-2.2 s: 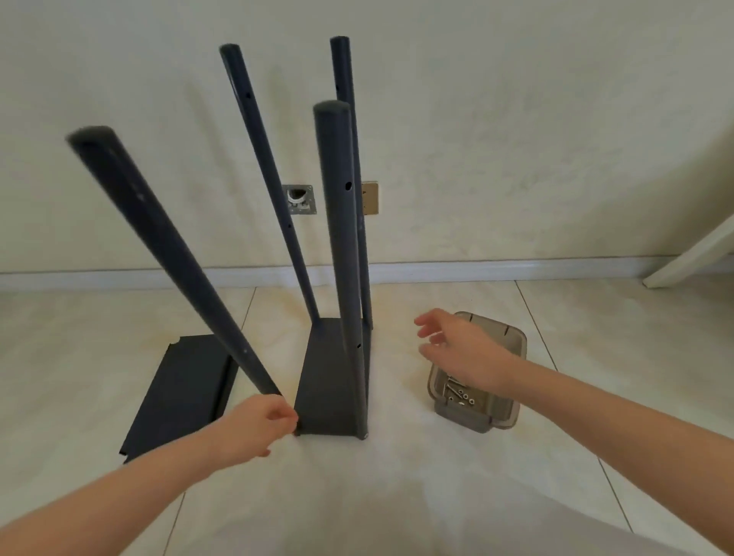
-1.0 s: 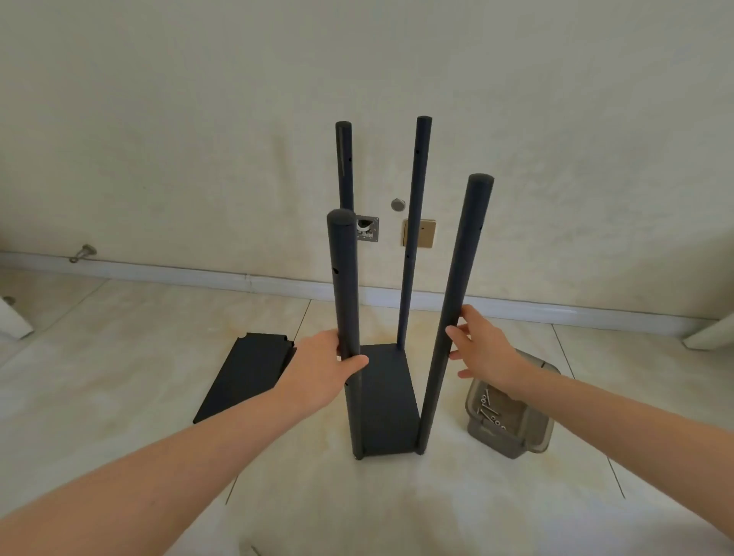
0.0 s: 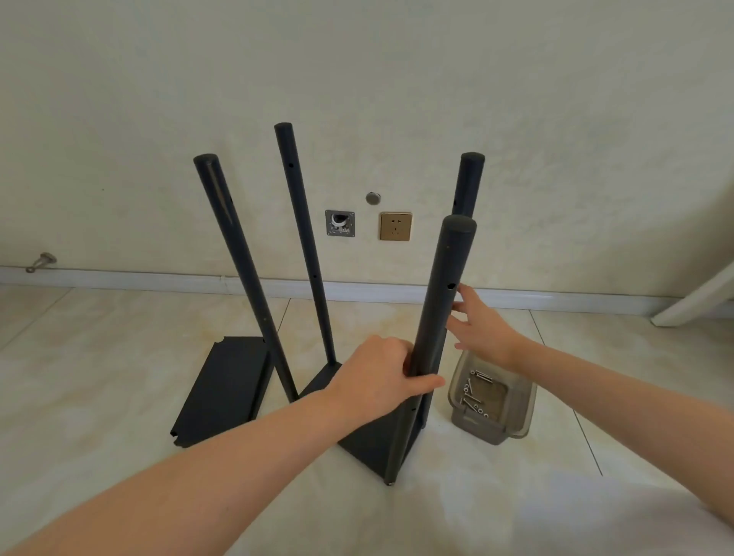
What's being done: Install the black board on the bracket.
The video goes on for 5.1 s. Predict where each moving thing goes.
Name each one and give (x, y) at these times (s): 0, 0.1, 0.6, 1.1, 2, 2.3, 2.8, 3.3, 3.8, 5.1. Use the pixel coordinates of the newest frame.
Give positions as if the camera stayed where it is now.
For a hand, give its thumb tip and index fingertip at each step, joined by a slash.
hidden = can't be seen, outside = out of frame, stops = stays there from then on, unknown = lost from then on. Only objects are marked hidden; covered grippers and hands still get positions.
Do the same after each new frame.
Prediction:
black four-post rack frame: (373, 433) (366, 426) (357, 417) (352, 416) (386, 403) stops
left hand: (444, 375)/(426, 365) (440, 385)/(426, 376) (267, 329)/(261, 338) (261, 278)/(254, 263) (315, 299)/(301, 286) (325, 299)/(314, 287) (318, 301)/(313, 291) (229, 355)/(230, 349) (181, 438)/(184, 436) (193, 426)/(186, 428)
right hand: (436, 313)/(447, 284) (433, 330)/(443, 305) (402, 378)/(403, 372) (406, 378)/(395, 363) (493, 319)/(502, 287) (505, 321)/(512, 296) (497, 342)/(506, 344) (415, 409)/(420, 396) (306, 436)/(312, 446) (239, 427)/(248, 430)

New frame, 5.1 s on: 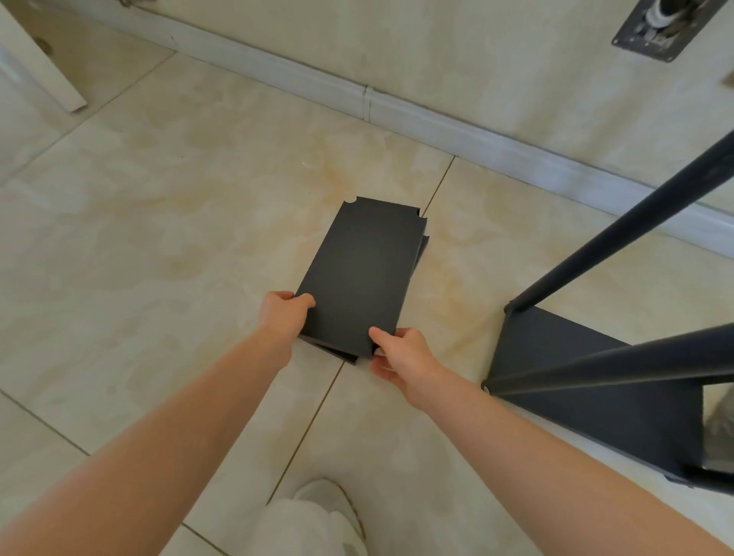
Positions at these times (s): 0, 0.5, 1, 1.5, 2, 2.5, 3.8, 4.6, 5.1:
black notched shelf board: (362, 275) (380, 238) (454, 142) hidden hidden hidden hidden hidden hidden
left hand: (308, 300)/(298, 297) (323, 288)/(324, 280) (357, 217)/(365, 231) unknown
right hand: (370, 329)/(378, 335) (414, 297)/(419, 292) (696, 261)/(704, 213) unknown

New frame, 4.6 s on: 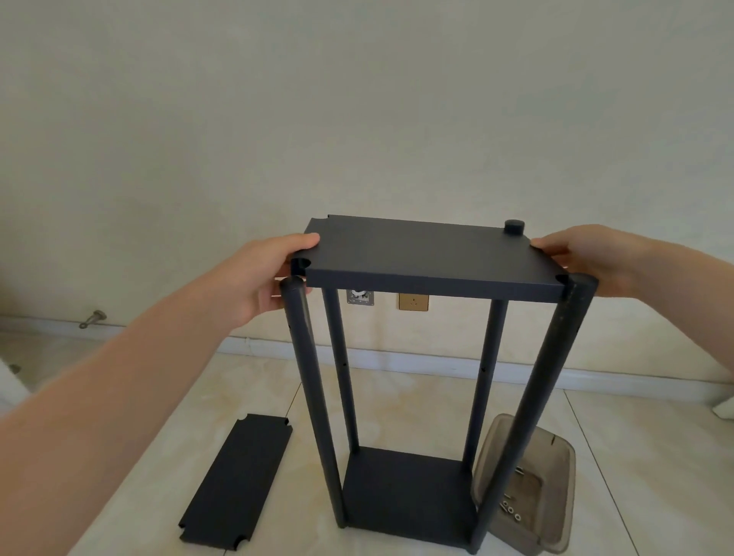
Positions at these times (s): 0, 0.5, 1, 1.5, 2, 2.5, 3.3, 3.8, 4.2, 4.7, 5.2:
black notched shelf board: (424, 254) (429, 260) (424, 265) (423, 269) (424, 279) (423, 285) (422, 302) (421, 316) (419, 328) (418, 348) (417, 356)
left hand: (320, 236)/(320, 250) (322, 241)/(324, 257) (322, 261)/(322, 274) (327, 236)/(333, 252) (332, 258)/(342, 269) (330, 279)/(336, 276) (330, 294)/(335, 296) (334, 305)/(336, 309) (336, 321)/(335, 322) (338, 338)/(339, 339) (338, 345)/(340, 347)
right hand: (531, 246)/(524, 256) (516, 252)/(513, 269) (518, 253)/(515, 269) (516, 255)/(514, 267) (531, 263)/(522, 275) (534, 269)/(517, 265) (558, 290)/(519, 294) (555, 308)/(514, 313) (541, 316)/(510, 325) (544, 341)/(507, 348) (540, 355)/(506, 363)

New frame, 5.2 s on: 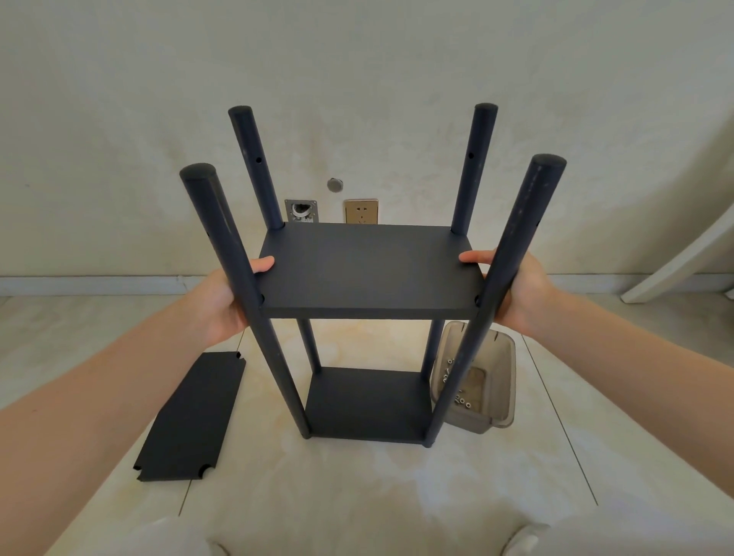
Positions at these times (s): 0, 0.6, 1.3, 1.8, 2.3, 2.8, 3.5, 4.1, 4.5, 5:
black four-post rack frame: (369, 404) (369, 404) (369, 404) (369, 404) (369, 404) (369, 404) (369, 404) (382, 414) (342, 408) (339, 409)
black notched shelf board: (369, 268) (368, 275) (367, 284) (369, 294) (366, 307) (367, 313) (369, 315) (359, 317) (348, 320) (346, 321)
left hand: (279, 263)/(283, 267) (280, 270)/(286, 277) (284, 281)/(287, 287) (288, 294)/(289, 303) (289, 307)/(291, 318) (292, 319)/(284, 330) (290, 314)/(289, 326) (365, 393)/(363, 394) (447, 396)/(436, 386) (429, 385)/(420, 403)
right hand: (496, 254)/(462, 265) (487, 265)/(460, 272) (470, 272)/(455, 282) (453, 283)/(452, 293) (455, 298)/(446, 307) (448, 304)/(450, 312) (444, 312)/(453, 316) (436, 322)/(443, 326) (453, 327)/(436, 331) (435, 336)/(428, 340)

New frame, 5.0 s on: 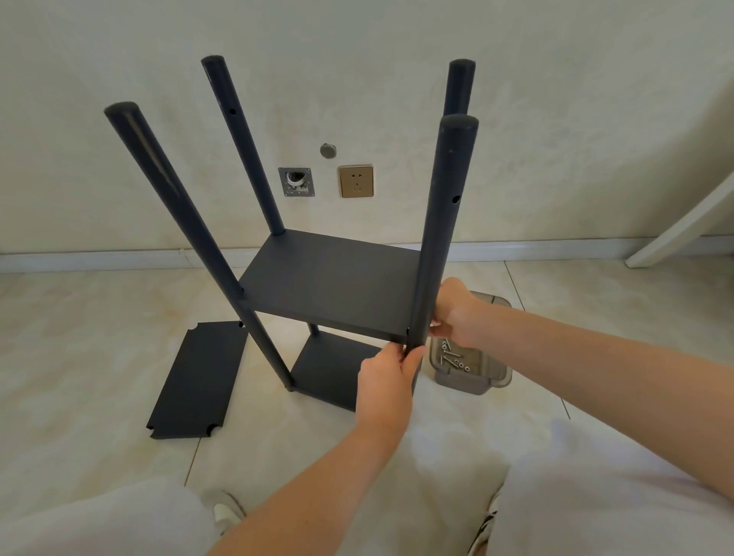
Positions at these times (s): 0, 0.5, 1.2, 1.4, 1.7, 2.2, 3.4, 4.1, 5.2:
black four-post rack frame: (333, 369) (324, 366) (351, 387) (349, 389) (346, 389) (334, 388) (301, 379) (338, 394) (340, 371)
black notched shelf board: (335, 283) (327, 284) (329, 273) (327, 276) (324, 272) (307, 267) (301, 275) (300, 276) (292, 280)
left hand: (416, 343)/(408, 362) (391, 348)/(384, 366) (321, 353)/(311, 331) (320, 357)/(322, 322) (314, 351)/(315, 321) (287, 340)/(314, 340) (354, 327)/(353, 320) (343, 336)/(340, 327) (317, 350)/(317, 337)
right hand: (423, 297)/(416, 301) (395, 299)/(397, 306) (355, 317)/(355, 315) (351, 319)/(352, 314) (351, 316)/(354, 311) (319, 322)/(333, 324) (366, 304)/(360, 289) (353, 309)/(354, 299) (428, 357)/(433, 370)

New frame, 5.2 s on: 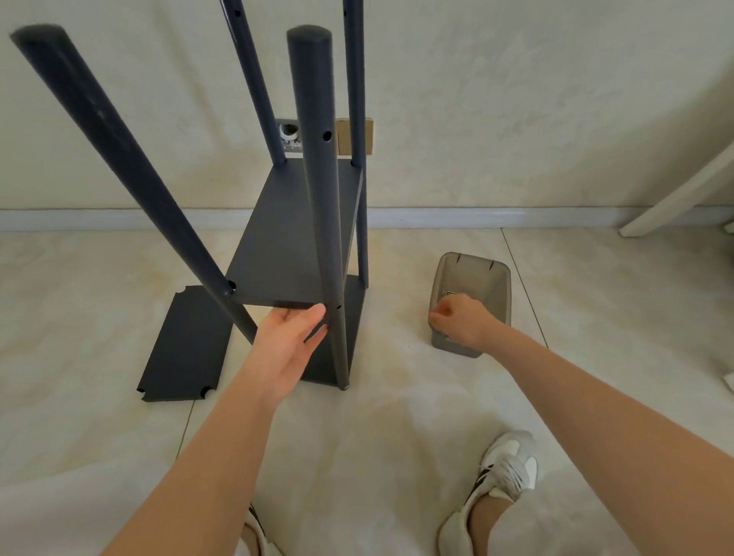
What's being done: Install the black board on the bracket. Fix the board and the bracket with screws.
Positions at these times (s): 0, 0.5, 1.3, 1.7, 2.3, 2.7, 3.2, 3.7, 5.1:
black four-post rack frame: (342, 332) (342, 332) (342, 332) (342, 332) (342, 332) (336, 341) (324, 334) (323, 333) (333, 323)
black notched shelf board: (292, 234) (297, 232) (304, 234) (298, 235) (295, 237) (300, 237) (290, 237) (303, 245) (302, 227)
translucent plastic box of screws: (471, 300) (469, 297) (453, 320) (447, 355) stops
left hand: (320, 307)/(320, 295) (323, 311)/(322, 295) (332, 312)/(330, 291) (323, 298)/(322, 288) (321, 299)/(322, 291) (322, 297)/(324, 287) (292, 303)/(303, 304) (244, 299)/(239, 312) (278, 274)/(286, 298)
right hand: (432, 317)/(437, 330) (436, 331)/(444, 325) (426, 368)/(432, 369) (418, 410)/(423, 408) (378, 271)/(365, 292) (342, 271)/(348, 260) (360, 227)/(369, 228) (374, 204)/(387, 200) (383, 239)/(391, 241)

